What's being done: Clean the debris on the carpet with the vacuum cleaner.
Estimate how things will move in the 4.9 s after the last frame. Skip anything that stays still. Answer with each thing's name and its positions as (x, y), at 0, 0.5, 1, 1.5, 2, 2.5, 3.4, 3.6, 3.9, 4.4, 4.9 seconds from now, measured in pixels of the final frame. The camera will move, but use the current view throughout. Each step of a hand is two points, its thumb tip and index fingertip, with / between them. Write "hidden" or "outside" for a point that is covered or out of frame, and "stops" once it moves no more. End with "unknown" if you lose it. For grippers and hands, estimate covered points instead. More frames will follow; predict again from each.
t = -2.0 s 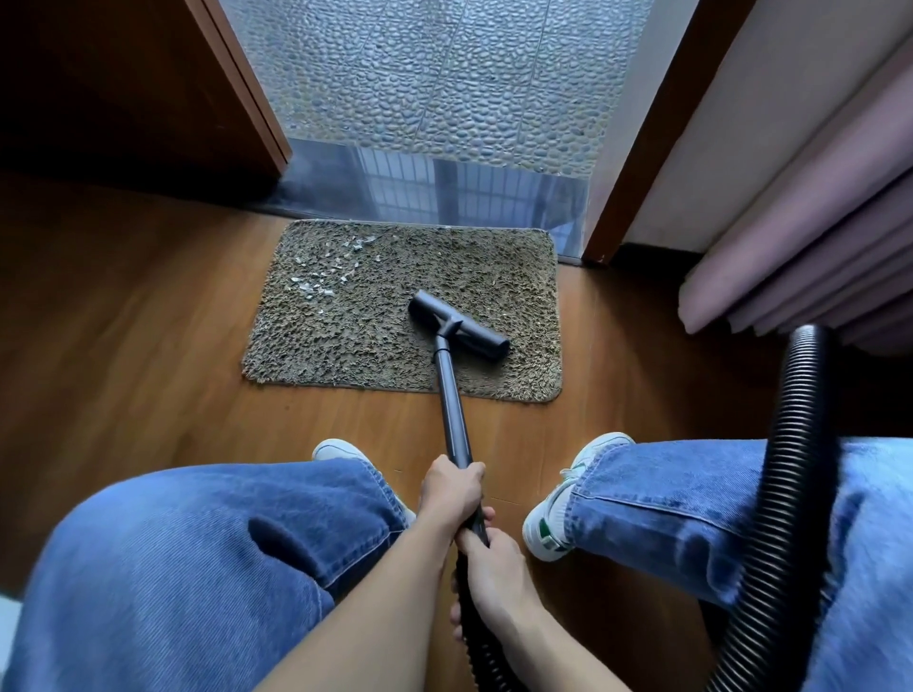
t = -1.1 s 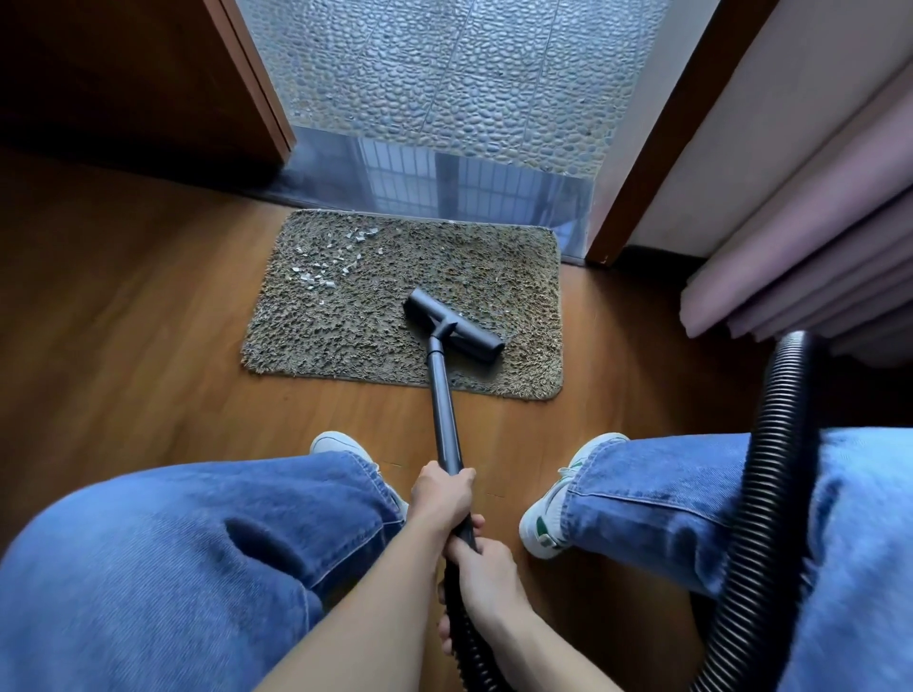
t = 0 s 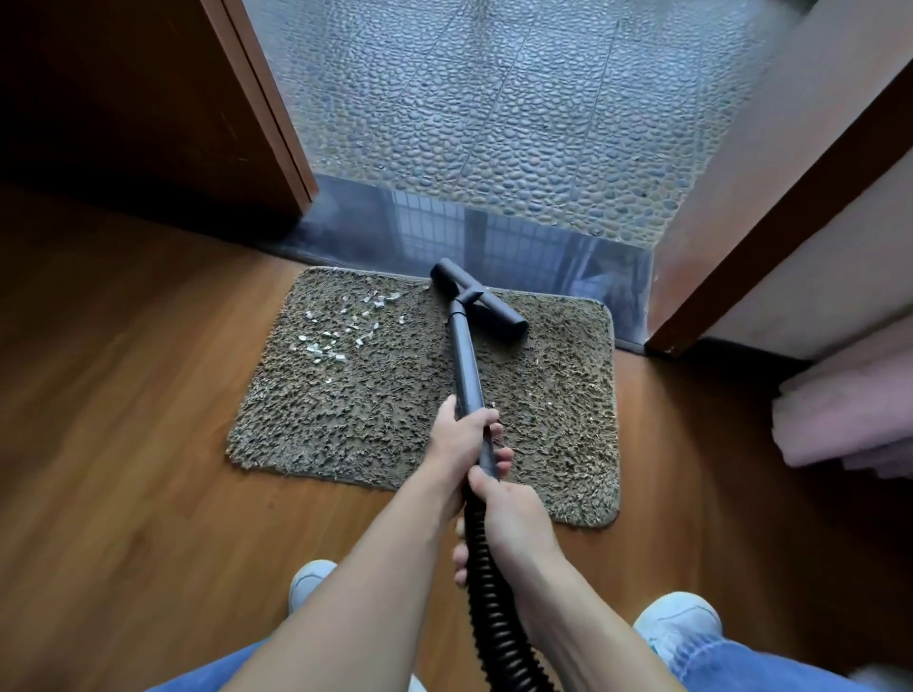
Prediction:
black vacuum wand with floor nozzle and hose: (466, 364) (482, 338) (462, 427) (425, 391) (421, 368) (405, 409) (353, 432) (320, 424) (226, 485) (199, 570) (225, 526)
left hand: (494, 419)/(485, 409) (505, 391)/(504, 398) (489, 497)/(487, 507) (464, 438)/(453, 450) (462, 413)/(461, 419) (443, 458)/(443, 465) (399, 496)/(395, 500) (371, 486)/(367, 493) (290, 536)/(290, 547) (265, 629)/(264, 634) (285, 587)/(281, 582)
right hand: (470, 477)/(462, 513) (484, 422)/(475, 451) (482, 590)/(488, 633) (458, 511)/(465, 539) (451, 463)/(450, 488) (453, 542)/(459, 571) (389, 606)/(387, 631) (350, 611)/(343, 633) outside outside outside

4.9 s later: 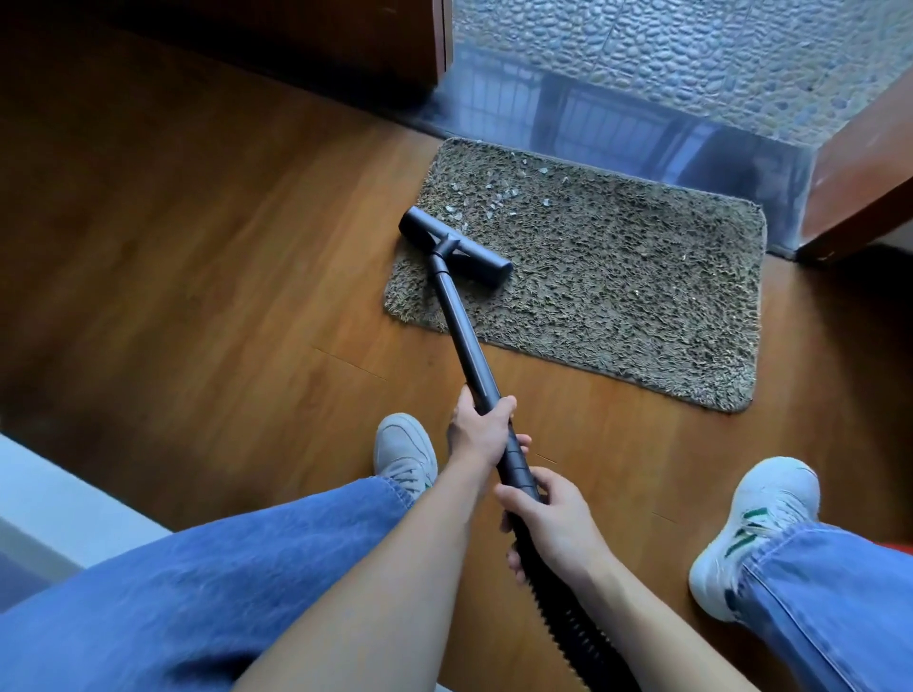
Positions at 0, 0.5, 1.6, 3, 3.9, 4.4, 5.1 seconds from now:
black vacuum wand with floor nozzle and hose: (468, 345) (464, 294) (458, 350) (465, 241) (502, 188) (467, 252) (456, 240)
left hand: (510, 404)/(496, 403) (495, 359)/(485, 359) (501, 430)/(491, 432) (508, 318)/(491, 336) (531, 263)/(513, 273) (519, 335)/(503, 348) (500, 311)/(476, 329)
right hand: (497, 493)/(501, 491) (471, 426)/(474, 418) (469, 514)/(479, 485) (494, 351)/(486, 369) (513, 274)/(508, 299) (517, 366)/(514, 384) (492, 338)/(486, 353)

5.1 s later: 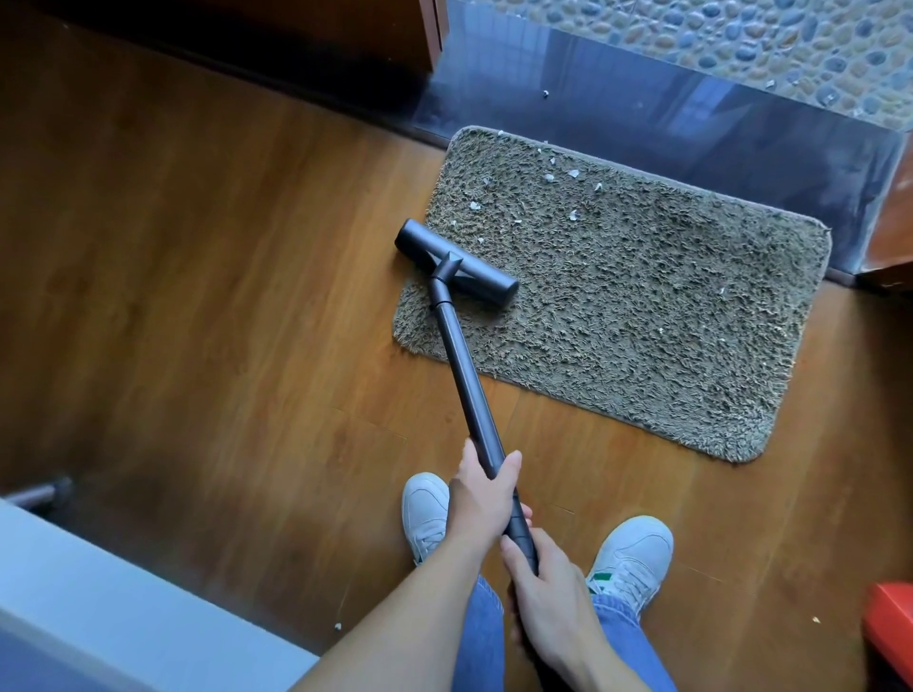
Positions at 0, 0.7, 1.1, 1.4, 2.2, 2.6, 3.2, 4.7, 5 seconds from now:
black vacuum wand with floor nozzle and hose: (465, 375) (474, 353) (465, 398) (458, 389) (460, 415) (462, 408) (474, 310) (508, 326) (575, 274)
left hand: (515, 453)/(491, 456) (518, 423)/(500, 437) (517, 476)/(500, 483) (516, 473)/(500, 481) (517, 500)/(502, 510) (522, 496)/(508, 505) (521, 379)/(500, 390) (555, 406)/(529, 417) (608, 362)/(583, 364)
right hand: (506, 534)/(500, 548) (508, 500)/(507, 521) (511, 558)/(507, 572) (510, 562)/(507, 570) (505, 588)/(506, 587) (513, 590)/(509, 583) (507, 451)/(505, 471) (550, 476)/(548, 500) (586, 426)/(580, 453)

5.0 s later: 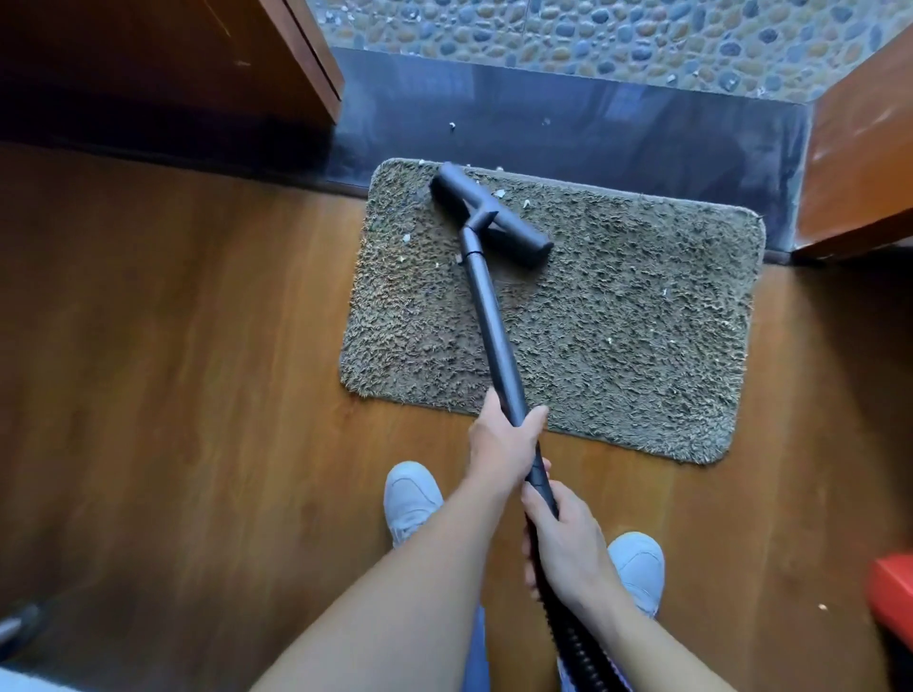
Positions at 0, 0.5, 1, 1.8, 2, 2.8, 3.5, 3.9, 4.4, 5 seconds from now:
black vacuum wand with floor nozzle and hose: (494, 330) (460, 343) (428, 372) (440, 217) (459, 221) (446, 244) (423, 318) (413, 247) (399, 263) (408, 308)
left hand: (544, 414)/(521, 418) (505, 427)/(485, 430) (487, 458)/(466, 470) (482, 282)/(458, 293) (498, 288)/(475, 297) (492, 314)/(470, 321) (472, 401)/(455, 410) (462, 305)/(441, 323) (452, 329)/(431, 344) (459, 382)/(441, 387)
right hand: (526, 495)/(524, 526) (482, 505)/(480, 535) (466, 542)/(461, 557) (434, 338)/(429, 368) (452, 339)/(445, 371) (452, 367)/(444, 394) (448, 471)/(443, 487) (429, 374)/(428, 396) (418, 399)/(414, 425) (434, 453)/(437, 481)

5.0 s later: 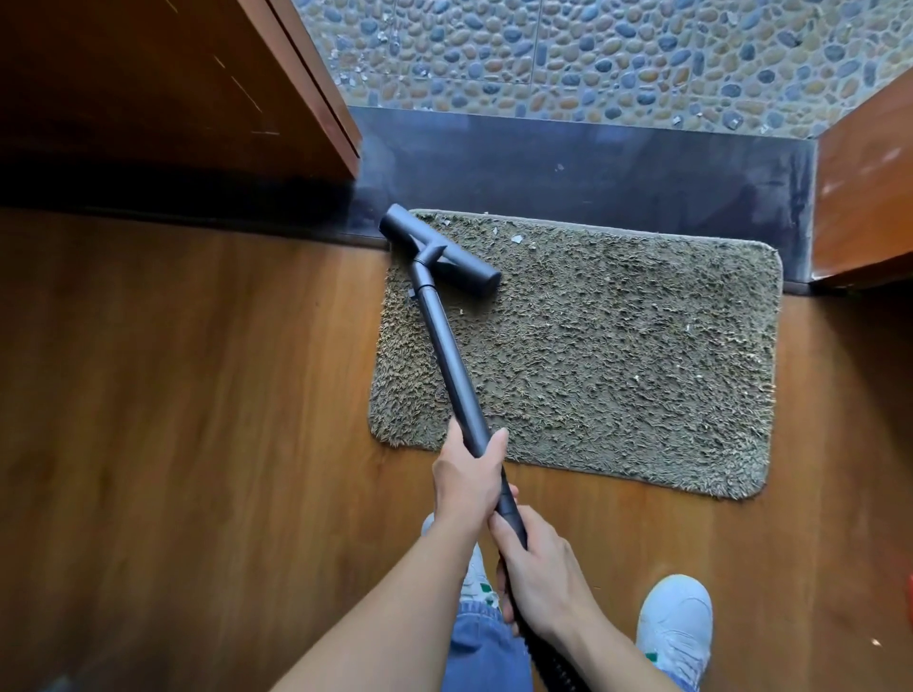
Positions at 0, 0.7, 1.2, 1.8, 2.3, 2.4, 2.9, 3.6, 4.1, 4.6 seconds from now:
black vacuum wand with floor nozzle and hose: (449, 362) (464, 328) (471, 386) (561, 332) (557, 412) (555, 418) (520, 341) (521, 381) (470, 427) (457, 386)
left hand: (503, 433)/(484, 436) (521, 403)/(488, 377) (530, 476)/(497, 441) (605, 416)/(565, 383) (607, 510)/(583, 486) (608, 517)/(581, 486) (564, 421)/(539, 400) (584, 465)/(539, 446) (535, 511)/(501, 488) (522, 459)/(480, 434)
right hand: (492, 514)/(496, 541) (496, 458)/(495, 477) (523, 542)/(516, 547) (583, 474)/(572, 503) (619, 599)/(606, 560) (615, 604)/(609, 569) (556, 485)/(548, 497) (575, 549)/(566, 551) (544, 601)/(532, 580) (504, 530)/(512, 564)

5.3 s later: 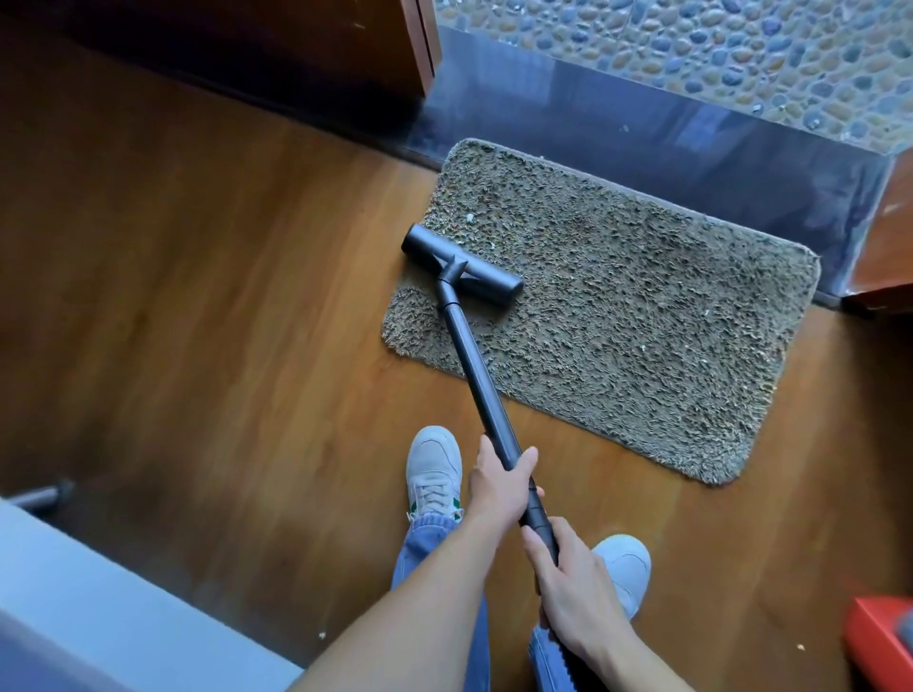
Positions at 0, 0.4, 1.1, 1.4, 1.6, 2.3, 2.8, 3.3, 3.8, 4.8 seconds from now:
black vacuum wand with floor nozzle and hose: (476, 374) (480, 318) (473, 334) (477, 368) (476, 362) (478, 292) (474, 355) (483, 282) (474, 348) (477, 290)
left hand: (531, 450)/(508, 452) (526, 392)/(504, 395) (521, 411)/(498, 411) (527, 454)/(508, 455) (526, 448)/(505, 445) (520, 367)/(497, 369) (521, 439)/(506, 445) (528, 356)/(502, 358) (526, 432)/(516, 442) (515, 361)/(504, 371)
right hand: (525, 529)/(530, 554) (510, 457)/(510, 478) (506, 479)/(510, 505) (519, 529)/(519, 545) (514, 521)/(511, 532) (497, 426)/(501, 453) (517, 507)/(517, 518) (498, 407)/(504, 434) (511, 485)/(514, 510) (497, 411)/(503, 436)

